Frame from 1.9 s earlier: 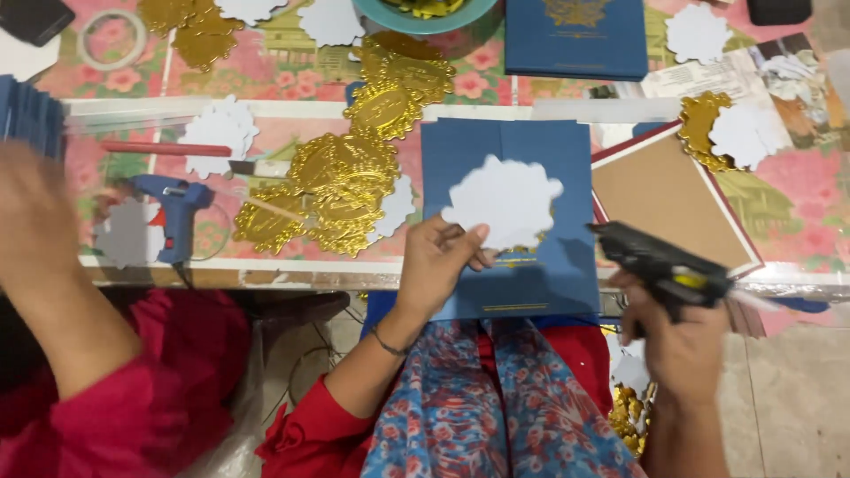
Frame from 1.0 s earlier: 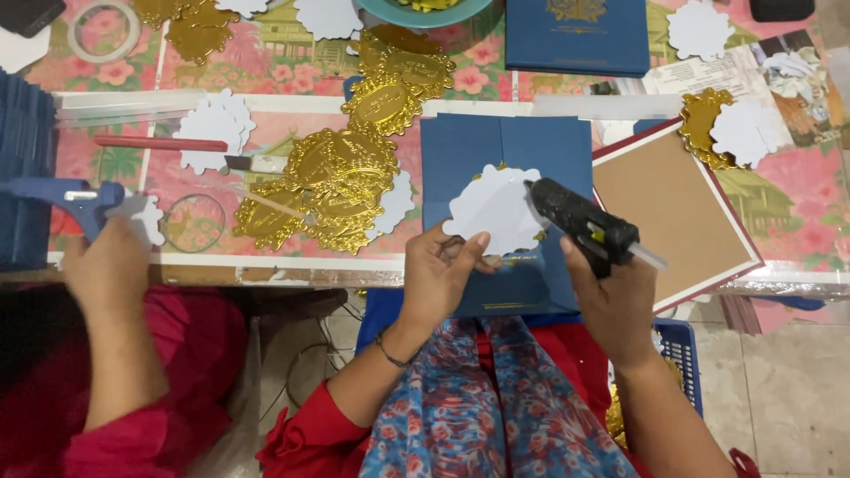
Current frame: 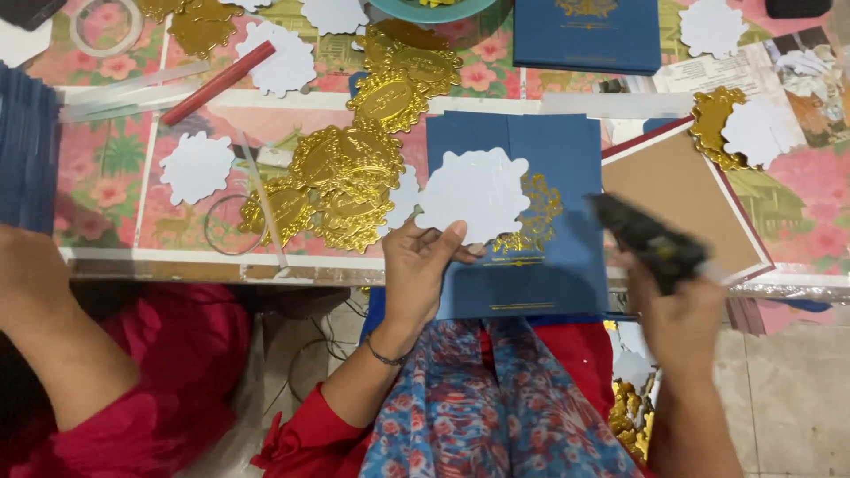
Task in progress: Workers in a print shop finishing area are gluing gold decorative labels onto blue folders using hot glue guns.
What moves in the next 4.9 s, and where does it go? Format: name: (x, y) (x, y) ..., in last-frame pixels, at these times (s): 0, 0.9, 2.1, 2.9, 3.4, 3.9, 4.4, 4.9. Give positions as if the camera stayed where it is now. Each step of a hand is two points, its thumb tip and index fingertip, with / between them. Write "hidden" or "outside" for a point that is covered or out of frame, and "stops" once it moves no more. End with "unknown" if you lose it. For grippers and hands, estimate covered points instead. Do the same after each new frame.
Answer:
black hot glue gun: (653, 243) (707, 211) stops
gold label with white back: (473, 195) (533, 200) (522, 212) (519, 214) (515, 216) (520, 210) stops
blue folder with gold crest: (586, 19) (586, 19) (586, 19) (586, 19) (586, 19) (586, 19) outside outside
left hand: (465, 228)/(459, 238) (535, 252)/(543, 222) (490, 232)/(483, 194) (489, 236)/(477, 201) (488, 236)/(475, 202) (553, 286)/(529, 187) (551, 278)/(527, 187) (550, 276)/(528, 187)
right hand: (632, 258)/(640, 263) (528, 237)/(535, 218) (551, 221)/(561, 186) (546, 218)/(554, 180) (545, 216)/(546, 193) (577, 150)/(576, 151) (607, 42)/(681, 31) (648, 10)/outside

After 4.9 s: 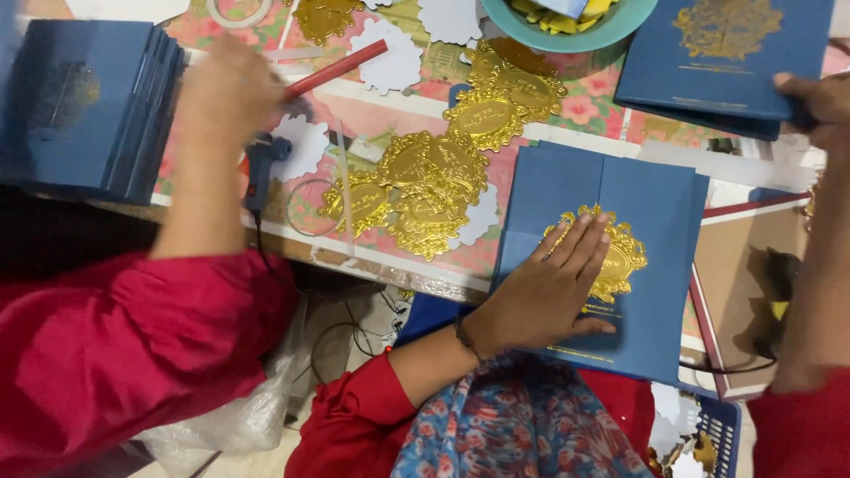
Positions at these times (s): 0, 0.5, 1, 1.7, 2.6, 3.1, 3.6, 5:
gold label with white back: (596, 255) (578, 256) hidden hidden hidden hidden hidden hidden
gold label with white back: hidden hidden (442, 171) (444, 167) (433, 175) (437, 177) (516, 210) (525, 234)
blue folder with gold crest: (724, 33) (755, 198) (594, 265) stops
bunch of gold labels: hidden hidden hidden hidden (474, 175) (724, 83) outside outside
left hand: (614, 331)/(610, 237) (454, 209)/(459, 180) (298, 114)/(302, 87) (450, 207)/(415, 137) (424, 161)/(407, 156) (410, 164)/(395, 159) (488, 198)/(487, 166) (533, 251)/(516, 222)
right hand: (767, 72)/(799, 57) (849, 311)/(792, 339) (660, 333)/(696, 363) (690, 347)/(704, 356) (483, 187)/(470, 113) (635, 76)/(653, 45) unknown

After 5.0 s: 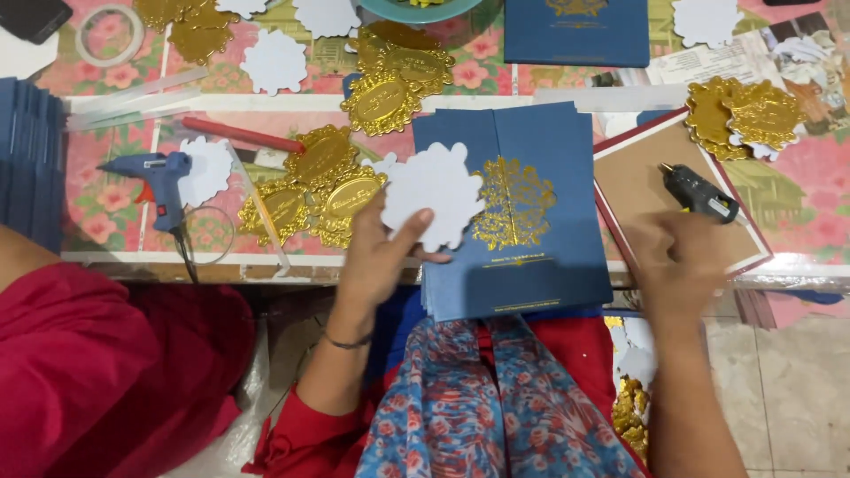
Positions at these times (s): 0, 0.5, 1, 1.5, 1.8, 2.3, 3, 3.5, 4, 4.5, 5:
black hot glue gun: (700, 197) (695, 203) (638, 269) (582, 265) (596, 250) (585, 247) (726, 222) (697, 209) stops
gold label with white back: (430, 197) (477, 223) (504, 241) (483, 238) (483, 230) (468, 226) (473, 217) (492, 192) (554, 184) (514, 177) (501, 174)
left hand: (437, 210)/(423, 188) (467, 225)/(458, 212) (488, 235)/(488, 212) (478, 234)/(480, 219) (471, 231)/(473, 218) (463, 229)/(466, 218) (458, 221)/(455, 222) (487, 219)/(485, 226) (442, 185)/(413, 158) (484, 226)/(468, 184) (486, 228)/(469, 189)
right hand: (616, 232)/(637, 223) (676, 234)/(698, 235) (607, 289)/(600, 282) (553, 278)/(576, 329) (557, 264)/(573, 305) (557, 263)/(580, 285) (695, 237)/(684, 266) (578, 259)/(584, 226) (598, 206)/(609, 181) (548, 204)/(554, 176) (545, 203)/(547, 176)

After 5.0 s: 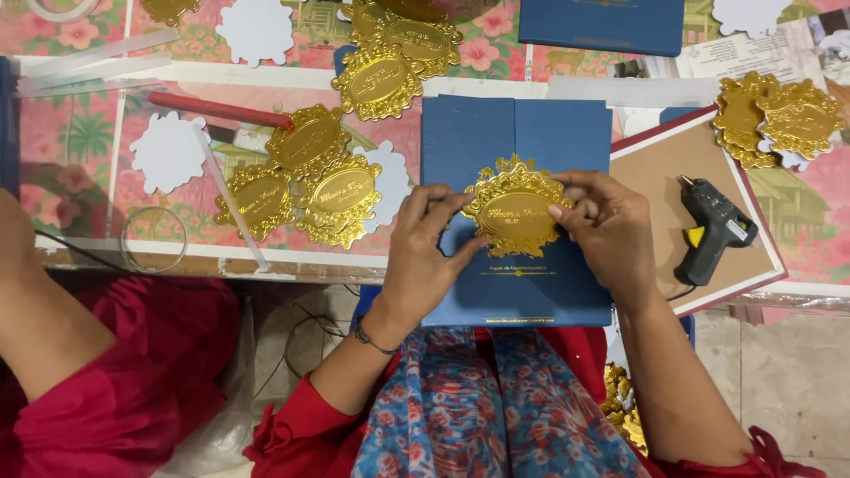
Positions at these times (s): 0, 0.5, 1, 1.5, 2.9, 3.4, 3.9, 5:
gold label with white back: (515, 211) (509, 208) (509, 209) (516, 209) (436, 216) (436, 216) (436, 216) hidden
blue folder with gold crest: (600, 13) (600, 13) (600, 13) (600, 13) outside (612, 61) (622, 164) (524, 212)
gold label with white back: (341, 190) (341, 190) (341, 190) (341, 190) (341, 190) (341, 190) (341, 190) (409, 161)
left hand: (487, 236)/(471, 193) (485, 238)/(470, 201) (485, 237)/(471, 201) (497, 248)/(483, 200) (506, 52)/(490, 33) (431, 49)/(436, 24) (305, 194)/(297, 170) (422, 224)/(375, 125)
right hand: (552, 207)/(557, 178) (551, 207)/(555, 173) (553, 206)/(559, 174) (545, 212)/(535, 205) (615, 19)/(675, 23) unknown

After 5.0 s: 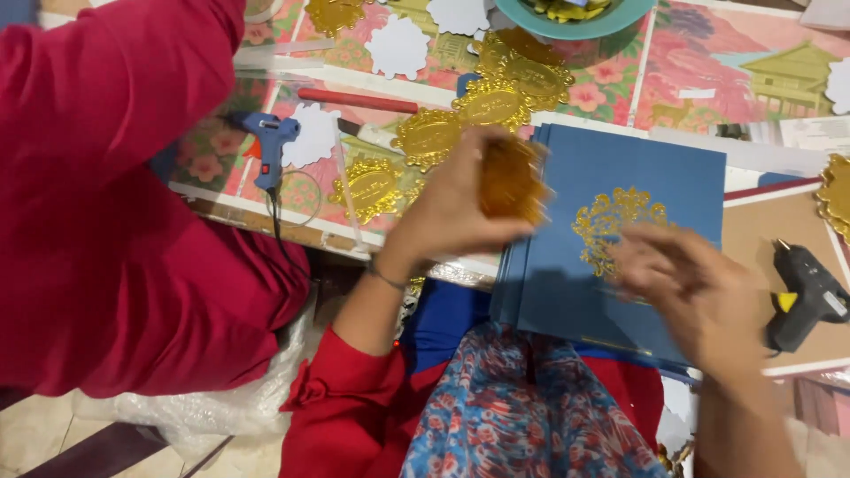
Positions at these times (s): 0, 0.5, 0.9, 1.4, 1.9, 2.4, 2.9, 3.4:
black hot glue gun: (809, 288) (809, 288) (809, 288) (809, 288) (810, 282) (814, 287) outside outside
gold label with white back: (510, 179) (847, 115) stops
gold label with white back: (429, 137) (429, 137) (434, 137) (477, 136) (471, 176) (467, 177) (468, 168) (518, 144)
left hand: (534, 229)/(511, 136) (414, 153)/(416, 135) (435, 174)/(411, 118) (456, 168)/(451, 114) (464, 144)/(472, 123) (477, 209)/(454, 152) (483, 210)/(467, 161) (491, 159)/(485, 150)

